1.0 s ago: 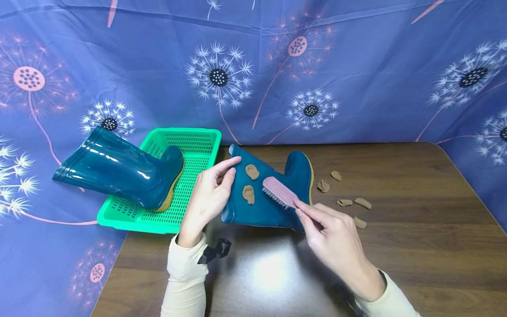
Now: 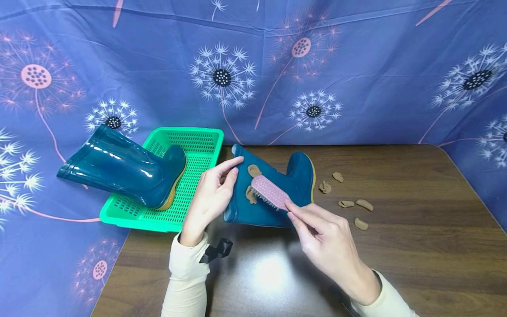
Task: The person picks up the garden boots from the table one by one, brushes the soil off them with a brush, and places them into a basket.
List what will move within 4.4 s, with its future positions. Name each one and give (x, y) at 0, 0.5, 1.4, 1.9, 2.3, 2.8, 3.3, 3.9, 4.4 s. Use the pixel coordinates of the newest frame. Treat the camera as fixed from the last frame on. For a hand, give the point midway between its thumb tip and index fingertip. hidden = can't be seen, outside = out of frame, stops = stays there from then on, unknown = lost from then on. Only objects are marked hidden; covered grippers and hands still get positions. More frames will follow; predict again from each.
pink brush: (272, 193) (281, 195) (261, 194) (280, 190) (272, 200) (279, 202) (295, 203) (288, 178) (262, 173)
brown soil clump: (250, 195) (250, 194) (250, 194) (251, 194) (251, 199) (283, 194) hidden hidden (340, 225)
right hand: (291, 213) (297, 212) (283, 214) (296, 210) (291, 216) (296, 217) (312, 217) (305, 191) (279, 188)

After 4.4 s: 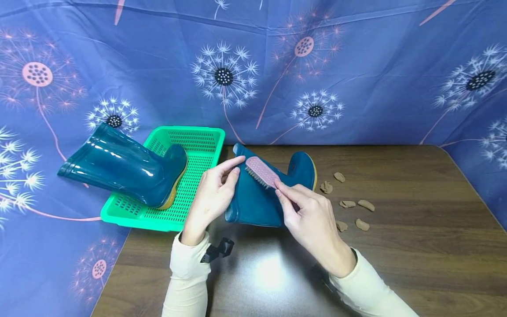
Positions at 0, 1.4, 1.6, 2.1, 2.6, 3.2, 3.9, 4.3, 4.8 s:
pink brush: (265, 173) (270, 178) (287, 177) (282, 179) (271, 179) (272, 179) (297, 188) (265, 177) (285, 182)
right hand: (281, 188) (287, 193) (299, 191) (295, 191) (289, 194) (290, 194) (311, 197) (286, 194) (306, 194)

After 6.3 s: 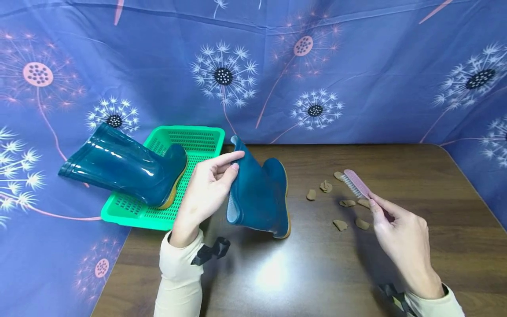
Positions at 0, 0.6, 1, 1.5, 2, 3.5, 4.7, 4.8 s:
teal rubber boot with yellow sole: (261, 195) (271, 195) (281, 197) (292, 205) (286, 204) (268, 198) stops
pink brush: (359, 186) (378, 194) (389, 196) (392, 195) (383, 194) (288, 189) (252, 195) (256, 196)
brown soil clump: hidden hidden (280, 191) (286, 196) hidden (241, 190) (242, 195) (242, 195)
brown soil clump: hidden hidden hidden (305, 172) (293, 157) (240, 169) stops
left hand: (245, 159) (271, 173) (281, 175) (294, 164) (284, 152) (223, 161) stops
right hand: (379, 199) (400, 208) (412, 211) (415, 210) (406, 210) (306, 203) (269, 207) (272, 208)

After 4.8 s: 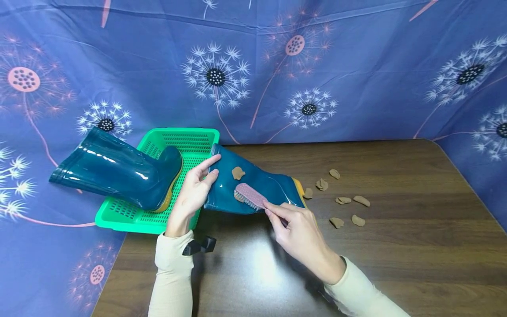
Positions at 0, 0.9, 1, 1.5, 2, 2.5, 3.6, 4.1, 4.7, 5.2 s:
pink brush: (253, 196) (257, 191) (246, 198) (252, 193) (274, 186) (279, 189) (300, 186) (260, 178) (250, 179) (246, 179)
brown soil clump: (238, 196) (241, 195) (241, 194) (244, 189) (247, 184) (260, 184) hidden hidden (312, 201) (312, 201)
right hand: (269, 208) (271, 207) (266, 210) (271, 206) (288, 200) (291, 199) (309, 196) (275, 190) (263, 190) (258, 192)

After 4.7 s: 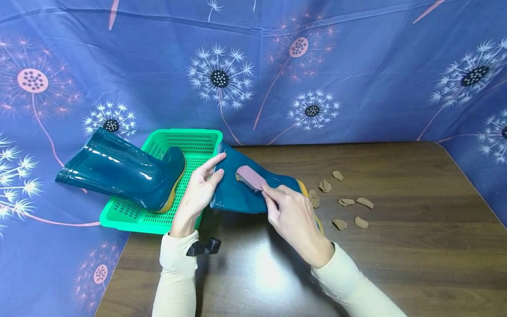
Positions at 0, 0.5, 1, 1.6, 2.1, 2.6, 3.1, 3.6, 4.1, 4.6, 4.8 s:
pink brush: (253, 180) (249, 179) (247, 180) (249, 179) (247, 176) (250, 175) (258, 172) (264, 173) (272, 178) (277, 185) (291, 178)
brown soil clump: (239, 177) hidden hidden hidden hidden hidden (241, 175) (243, 174) (255, 178) (265, 188) (273, 185)
right hand: (266, 191) (262, 192) (261, 194) (263, 192) (262, 189) (264, 187) (271, 185) (275, 185) (284, 186) (291, 192) (302, 188)

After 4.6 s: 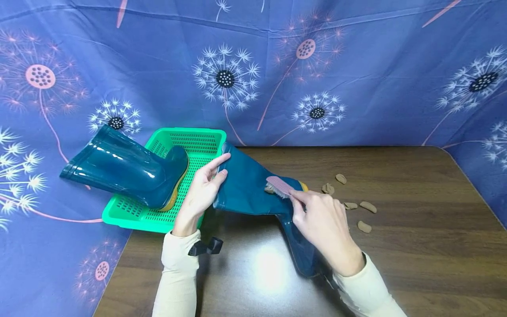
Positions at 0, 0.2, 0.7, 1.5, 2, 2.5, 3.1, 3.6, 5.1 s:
pink brush: (281, 187) (295, 180) (308, 188) (309, 193) (348, 188) (370, 191) (393, 195) (394, 197) (390, 200)
brown soil clump: (269, 189) (277, 187) (295, 189) (315, 194) (328, 198) stops
right hand: (295, 194) (307, 190) (323, 194) (327, 203) (367, 199) (391, 204) (417, 211) (419, 214) (415, 217)

